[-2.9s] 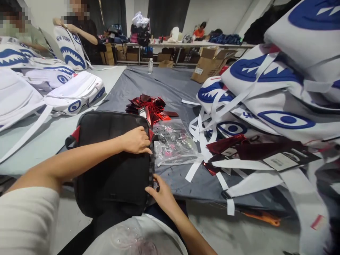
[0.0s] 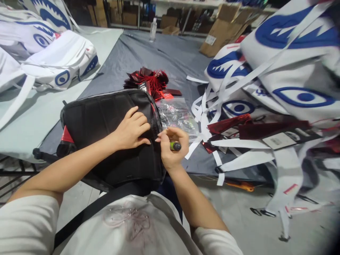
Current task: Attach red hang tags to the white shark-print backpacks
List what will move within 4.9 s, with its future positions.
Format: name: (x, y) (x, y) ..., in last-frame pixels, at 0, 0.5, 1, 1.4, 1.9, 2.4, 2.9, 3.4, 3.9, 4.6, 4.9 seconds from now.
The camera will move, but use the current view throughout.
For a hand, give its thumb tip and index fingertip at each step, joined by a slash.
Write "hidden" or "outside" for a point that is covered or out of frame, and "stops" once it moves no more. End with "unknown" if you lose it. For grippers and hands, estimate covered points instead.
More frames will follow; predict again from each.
black backpack with red corners: (112, 138) (112, 135) (109, 133) (109, 135) (112, 133) (111, 134) (118, 140) (129, 151) (141, 172) (131, 168) (132, 167)
green pen-shaped tool: (173, 145) (174, 146) (174, 141) (172, 136) (169, 128) (171, 126) (170, 129) (170, 145) (182, 169) (147, 168) (152, 164)
left hand: (153, 143)/(148, 130) (153, 138)/(154, 127) (151, 142)/(146, 137) (151, 141)/(147, 137) (151, 139)/(147, 136) (151, 140)/(148, 135) (152, 140)/(148, 135) (142, 137)/(144, 129) (144, 153)/(143, 143) (138, 129)/(142, 110) (134, 140)/(147, 111)
right hand: (161, 135)/(165, 129) (163, 141)/(166, 129) (158, 134)/(158, 137) (155, 132)/(156, 137) (153, 129)/(155, 136) (154, 129)/(156, 137) (152, 130)/(156, 136) (156, 144)/(159, 136) (148, 149)/(144, 137) (141, 157)/(131, 153) (144, 154)/(135, 148)

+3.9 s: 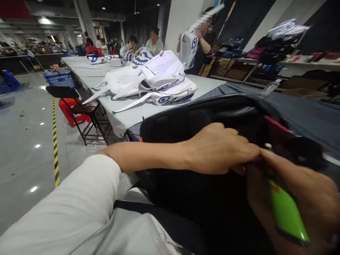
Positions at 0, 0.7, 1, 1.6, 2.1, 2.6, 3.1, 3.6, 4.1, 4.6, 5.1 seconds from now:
black backpack with red corners: (218, 181) (188, 181) (191, 181) (191, 178) (188, 179) (187, 178) (184, 176) stops
green pen-shaped tool: (284, 209) (211, 192) (220, 193) (226, 174) (220, 175) (220, 177) (219, 174) (220, 174) (218, 172) stops
left hand: (237, 166)/(237, 161) (214, 157)/(229, 145) (201, 163)/(237, 148) (209, 162)/(231, 148) (208, 161)/(231, 149) (208, 160)/(230, 149) (209, 158)/(229, 148) (210, 158)/(230, 149) (211, 159)/(230, 149) (211, 158)/(229, 149) (207, 161)/(232, 149)
right hand: (239, 169)/(247, 155) (208, 179)/(201, 168) (212, 179)/(207, 167) (214, 168)/(213, 165) (213, 172)/(210, 167) (213, 174)/(208, 169) (214, 173)/(206, 166) (213, 172)/(212, 166) (213, 172)/(206, 167) stops

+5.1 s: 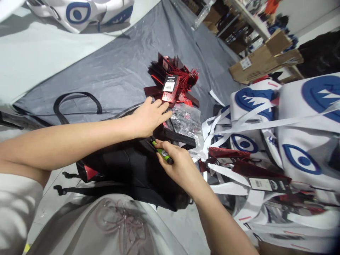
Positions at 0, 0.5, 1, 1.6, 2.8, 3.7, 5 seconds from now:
black backpack with red corners: (134, 163) (138, 172) (136, 171) (134, 163) (131, 161) (130, 160) (132, 157)
green pen-shaped tool: (162, 152) (158, 154) (152, 149) (143, 140) (145, 142) (140, 140) hidden
left hand: (153, 132)/(174, 112) (133, 132)/(161, 98) (128, 122)/(154, 98) (129, 119)/(154, 98) (129, 120)/(154, 99) (128, 120)/(152, 98) (131, 118)/(148, 96)
right hand: (159, 153)/(153, 148) (155, 153)/(149, 147) (146, 147)/(142, 142) (138, 138)/(136, 134) (139, 140)/(135, 133) (135, 138)/(132, 132) (176, 143)/(177, 141)

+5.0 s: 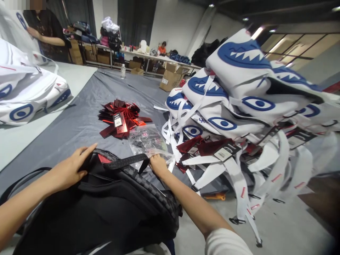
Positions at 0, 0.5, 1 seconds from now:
right hand: (149, 162)/(150, 160) (166, 147)/(168, 139) (180, 161)/(173, 159)

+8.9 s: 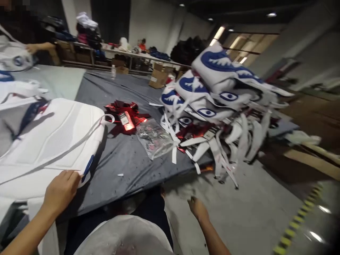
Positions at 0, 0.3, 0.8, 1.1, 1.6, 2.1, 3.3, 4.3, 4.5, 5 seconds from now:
green pen-shaped tool: hidden (187, 170) (192, 152) (194, 144) (207, 145) (210, 144) (140, 130) (151, 184) (150, 182) (140, 182)
white shark-print backpack: (53, 149) (71, 144) hidden hidden hidden hidden (68, 145) (108, 173) (107, 176) (84, 169)
stack of tagged white shark-print backpacks: (215, 96) (215, 96) (221, 96) (219, 92) (217, 110) (226, 113) (220, 109) stops
left hand: (78, 176)/(75, 182) (88, 174)/(88, 165) (165, 125)/(158, 116) (183, 114)/(169, 107) (195, 116)/(189, 111) (186, 122)/(181, 111) (67, 183)/(71, 169) (132, 182)/(133, 176) (136, 148)/(134, 145) (132, 156)/(116, 152)

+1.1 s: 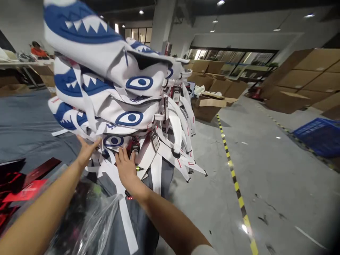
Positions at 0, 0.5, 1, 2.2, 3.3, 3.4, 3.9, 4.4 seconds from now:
green pen-shaped tool: (139, 169) (153, 158) (155, 153) outside outside outside hidden hidden
stack of tagged white shark-print backpacks: (117, 89) (136, 113) (145, 115) hidden hidden hidden hidden hidden
left hand: (101, 138)/(78, 134) (120, 128)/(110, 124) (114, 144)/(98, 131) unknown
right hand: (119, 164)/(116, 155) (134, 151)/(130, 146) (140, 146)/(136, 142) outside outside outside unknown

